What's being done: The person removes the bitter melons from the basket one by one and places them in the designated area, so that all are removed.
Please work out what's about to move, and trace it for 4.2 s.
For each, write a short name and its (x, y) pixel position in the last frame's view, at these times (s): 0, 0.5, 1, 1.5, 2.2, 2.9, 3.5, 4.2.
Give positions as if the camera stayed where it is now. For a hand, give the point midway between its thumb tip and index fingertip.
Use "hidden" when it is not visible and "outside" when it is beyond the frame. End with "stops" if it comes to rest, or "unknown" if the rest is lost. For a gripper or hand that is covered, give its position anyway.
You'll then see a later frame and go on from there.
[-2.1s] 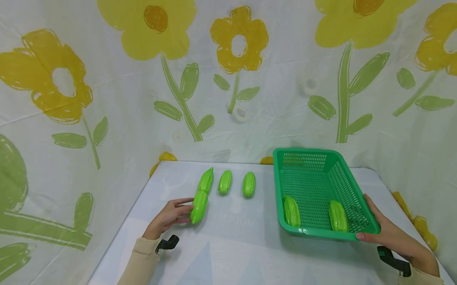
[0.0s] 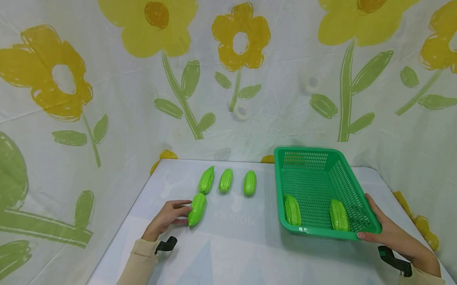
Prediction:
left hand: (190, 207) (189, 204) (195, 194) (217, 178) (255, 161) (298, 163) (328, 175) (339, 191)

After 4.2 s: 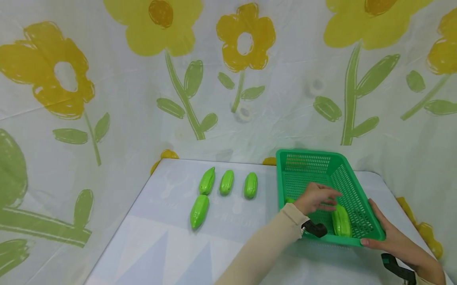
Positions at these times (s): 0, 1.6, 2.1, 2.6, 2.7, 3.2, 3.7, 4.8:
green bitter melon: (341, 221) (341, 221) (342, 222) (336, 216) (335, 215) (335, 207) (332, 197) (319, 183)
left hand: (341, 196) (344, 212) (342, 217) unknown

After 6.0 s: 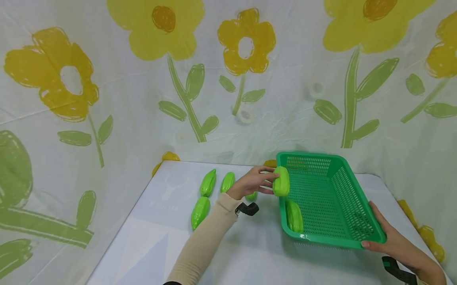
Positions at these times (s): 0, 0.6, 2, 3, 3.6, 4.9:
green bitter melon: (281, 181) (265, 184) (235, 198) (229, 208) (229, 214) (229, 218)
left hand: (277, 174) (260, 176) (232, 190) (226, 201) (227, 206) (228, 210)

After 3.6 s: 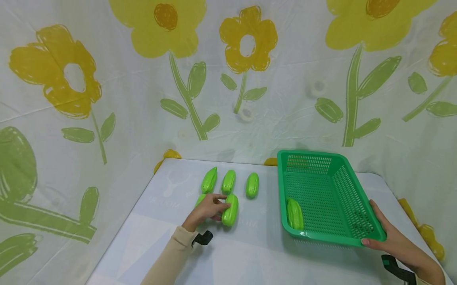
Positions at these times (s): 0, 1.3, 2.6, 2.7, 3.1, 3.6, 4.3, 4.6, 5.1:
left hand: (228, 203) (229, 207) (228, 198) (230, 196) (242, 191) (266, 192) (293, 201) (304, 205) (314, 209)

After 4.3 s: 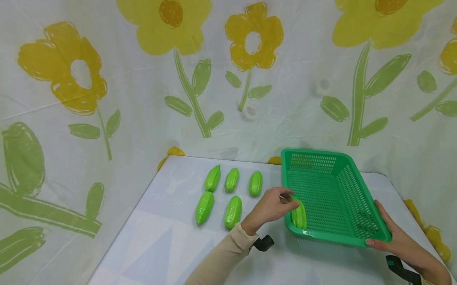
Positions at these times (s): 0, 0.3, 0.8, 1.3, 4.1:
green bitter melon: (298, 215) (298, 215) (298, 215) hidden (320, 213)
left hand: (297, 200) (307, 204) (317, 208) (317, 212) (320, 221)

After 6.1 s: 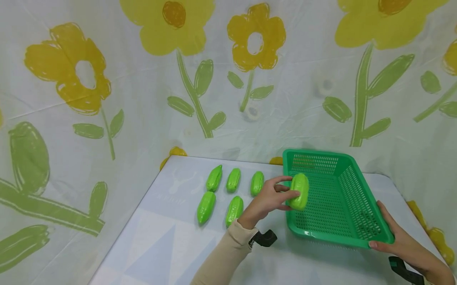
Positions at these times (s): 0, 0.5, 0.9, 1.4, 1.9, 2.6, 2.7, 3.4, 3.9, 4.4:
green bitter melon: (298, 192) (286, 192) (280, 196) (275, 202) (271, 207) (267, 214) (267, 214) (265, 218) stops
left hand: (297, 186) (284, 188) (279, 191) (273, 197) (269, 203) (266, 210) (265, 210) (264, 214) stops

